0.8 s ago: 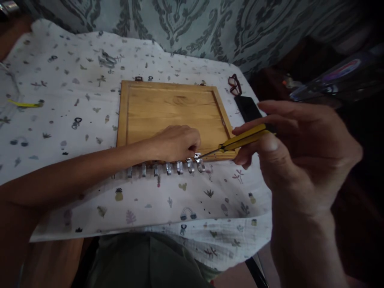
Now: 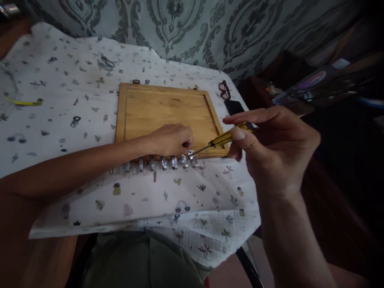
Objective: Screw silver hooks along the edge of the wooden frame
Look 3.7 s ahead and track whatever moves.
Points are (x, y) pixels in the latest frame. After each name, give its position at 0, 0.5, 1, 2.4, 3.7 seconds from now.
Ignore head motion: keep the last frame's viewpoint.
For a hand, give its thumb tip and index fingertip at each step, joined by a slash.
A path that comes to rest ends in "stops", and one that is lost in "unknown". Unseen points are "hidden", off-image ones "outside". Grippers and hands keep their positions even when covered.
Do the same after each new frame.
yellow and black screwdriver: (224, 138) (222, 139) (221, 140) (212, 135) (199, 126)
right hand: (225, 128)/(234, 124) (225, 134)/(233, 126) (219, 140)/(234, 127) (203, 139)/(219, 126) (171, 95)/(175, 108)

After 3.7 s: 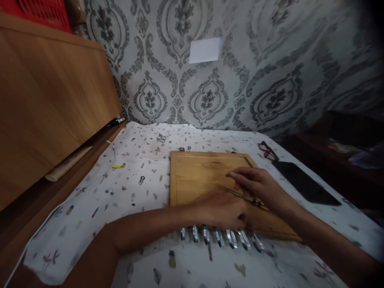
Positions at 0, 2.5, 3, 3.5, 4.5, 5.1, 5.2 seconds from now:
small screw: hidden hidden hidden hidden (261, 214) (248, 225) (248, 225)
right hand: (218, 169)/(220, 177) (159, 152)/(160, 147) (158, 157)/(158, 152) unknown

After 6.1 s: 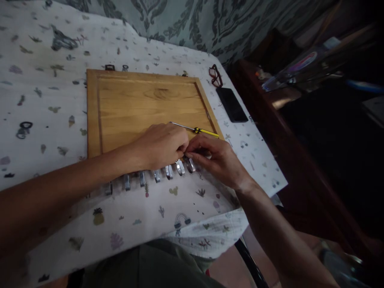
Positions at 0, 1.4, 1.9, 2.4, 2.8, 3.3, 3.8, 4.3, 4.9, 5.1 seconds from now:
yellow and black screwdriver: (197, 130) (197, 130) (197, 130) (198, 130) (242, 119) (260, 122) (236, 130) (234, 135) stops
right hand: (185, 153)/(186, 156) (190, 154)/(185, 157) (189, 154)/(185, 156) (206, 136)/(202, 130) (261, 105)/(263, 104) (325, 87)/(284, 100) (268, 106)/(250, 109) (253, 118)/(250, 116) (253, 128)/(254, 105) (244, 127)/(256, 118)

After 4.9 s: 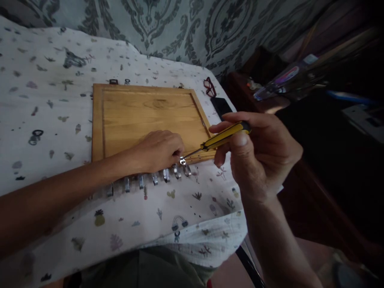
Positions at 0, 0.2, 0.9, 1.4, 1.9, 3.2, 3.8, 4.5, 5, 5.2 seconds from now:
yellow and black screwdriver: (217, 141) (217, 141) (214, 141) (214, 146) (216, 147) (217, 148) (215, 152) (214, 155) (224, 151) (221, 150)
right hand: (232, 134)/(231, 117) (224, 133)/(233, 126) (225, 137)/(234, 111) (222, 144)/(229, 119) (222, 144)/(231, 128) (219, 142)/(229, 135) (218, 151)/(221, 135) (209, 152)/(218, 146) (228, 142)/(234, 139) (224, 139)/(229, 138)

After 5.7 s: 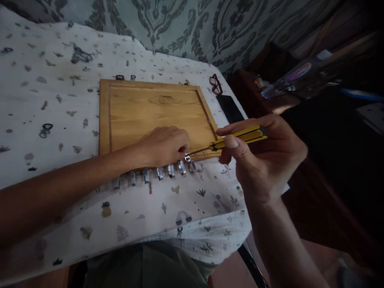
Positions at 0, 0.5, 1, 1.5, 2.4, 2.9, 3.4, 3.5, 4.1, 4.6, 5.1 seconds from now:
yellow and black screwdriver: (226, 142) (229, 134) (233, 124) (244, 125) (235, 131) (230, 130) (227, 133) (228, 132) (228, 129) (224, 133) (217, 130)
small screw: (187, 156) (189, 154) (195, 154) (198, 154) (194, 154) (193, 156) (191, 156) stops
right hand: (220, 136)/(233, 134) (228, 126)/(229, 124) (229, 119)/(230, 111) (274, 111)/(239, 103) (227, 138)/(225, 129) (217, 143)/(215, 133) (213, 152)/(216, 144) (213, 151)/(216, 144) (217, 145)/(213, 136) (208, 152)/(209, 144) (214, 121)/(208, 139)

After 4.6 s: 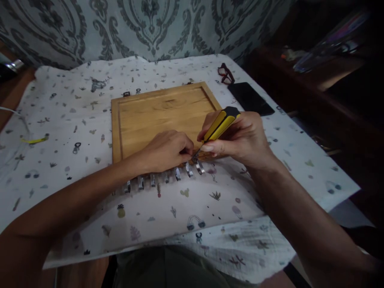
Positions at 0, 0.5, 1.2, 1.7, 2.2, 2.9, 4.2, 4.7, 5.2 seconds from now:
yellow and black screwdriver: (215, 130) (213, 127) (214, 143) (214, 152) (230, 142) (240, 135) (215, 134) (221, 137) (224, 140)
right hand: (197, 153)/(204, 144) (204, 120)/(209, 138) (202, 146)/(214, 157) (206, 156)/(219, 165) (218, 145)/(222, 156) (226, 136)/(220, 134) (202, 147)/(200, 138) (192, 156)/(203, 148) (192, 158)/(201, 164)

